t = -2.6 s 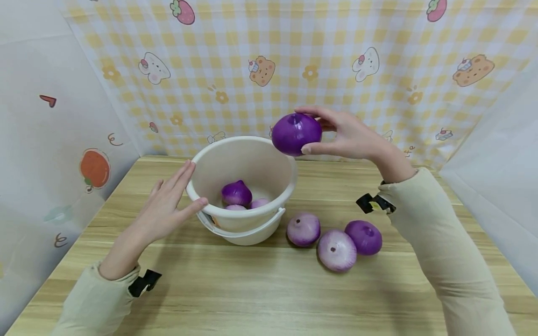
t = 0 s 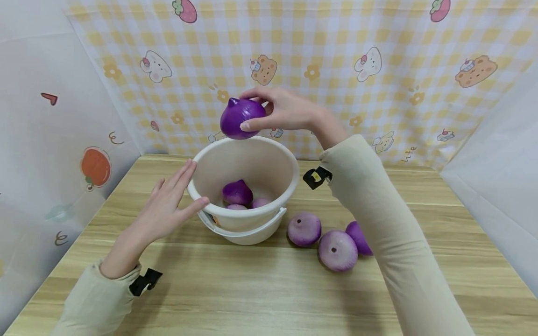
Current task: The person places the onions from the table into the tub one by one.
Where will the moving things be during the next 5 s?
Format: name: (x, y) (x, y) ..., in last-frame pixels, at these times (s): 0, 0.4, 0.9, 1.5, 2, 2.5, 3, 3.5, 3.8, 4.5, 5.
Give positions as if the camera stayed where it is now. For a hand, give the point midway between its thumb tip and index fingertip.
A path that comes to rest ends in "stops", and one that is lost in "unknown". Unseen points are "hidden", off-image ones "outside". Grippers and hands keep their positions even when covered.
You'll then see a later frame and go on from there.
glossy dark purple onion: (242, 119) (237, 124) (232, 136) (233, 143) (224, 191) stops
right hand: (236, 111) (230, 118) (224, 130) (224, 136) (226, 134) (234, 131) (249, 135) (261, 140) (265, 144) (280, 155) (294, 162)

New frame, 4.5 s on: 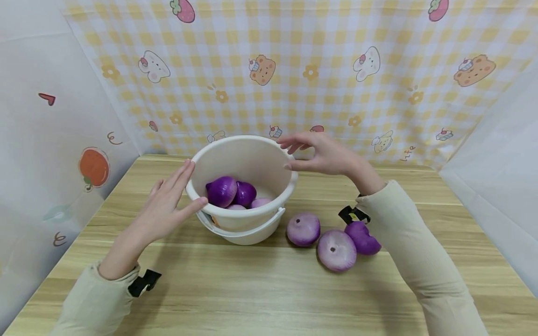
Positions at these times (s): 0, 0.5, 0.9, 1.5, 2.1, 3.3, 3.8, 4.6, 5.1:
right hand: (278, 155) (292, 162) (301, 173) (313, 185) (324, 195) (348, 209) (355, 217) (359, 225) (361, 230)

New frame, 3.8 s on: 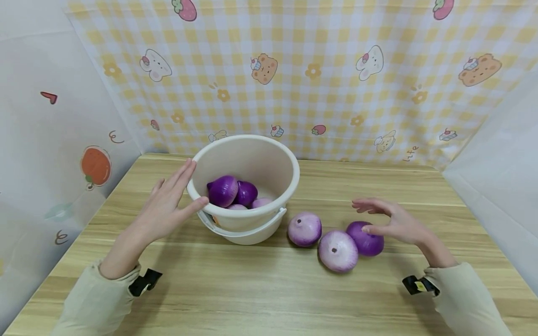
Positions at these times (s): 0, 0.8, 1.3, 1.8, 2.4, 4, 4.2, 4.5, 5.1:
bright purple onion: (365, 238) (365, 238) (365, 238) (365, 238) (364, 237) (368, 227) (369, 226) (370, 223) (370, 219)
right hand: (357, 217) (361, 226) (362, 231) (363, 235) (361, 237) (368, 225) (369, 224) (370, 221) (370, 217)

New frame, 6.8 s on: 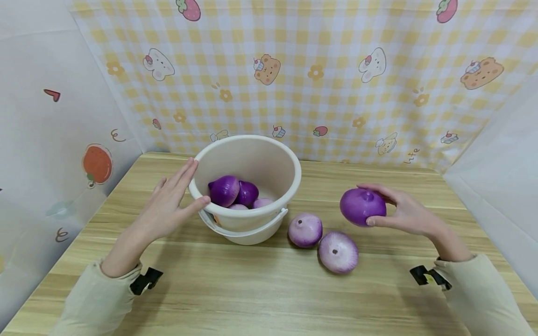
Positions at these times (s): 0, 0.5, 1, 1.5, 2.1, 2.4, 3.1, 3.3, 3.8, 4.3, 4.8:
bright purple onion: (363, 207) (358, 203) (350, 198) (344, 192) (336, 183) (332, 179) (320, 170) (316, 165) (314, 156) (312, 144) (303, 133)
right hand: (362, 205) (357, 200) (349, 196) (343, 189) (335, 180) (330, 175) (317, 166) (314, 161) (311, 151) (309, 137) (299, 126)

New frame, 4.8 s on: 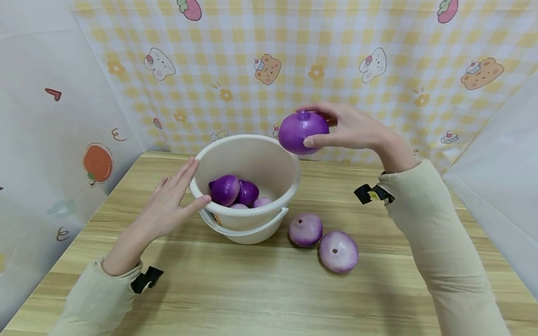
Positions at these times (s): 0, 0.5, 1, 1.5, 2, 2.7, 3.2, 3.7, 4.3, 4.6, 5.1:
bright purple onion: (303, 133) (295, 125) (282, 126) (269, 127) (257, 133) (242, 137) (242, 134) (266, 185) stops
right hand: (299, 126) (290, 118) (276, 118) (260, 119) (246, 126) (230, 131) (228, 128) (227, 118) (240, 123) (253, 130) (277, 144)

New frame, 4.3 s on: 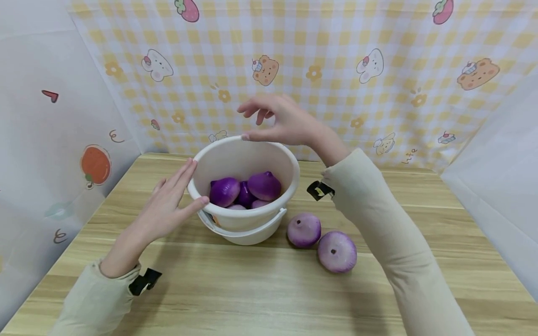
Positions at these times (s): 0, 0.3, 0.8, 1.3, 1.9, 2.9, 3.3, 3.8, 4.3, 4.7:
right hand: (237, 123) (251, 130) (274, 144) (293, 160) (302, 167) (312, 194) (308, 209) (307, 217) (304, 224) (302, 227)

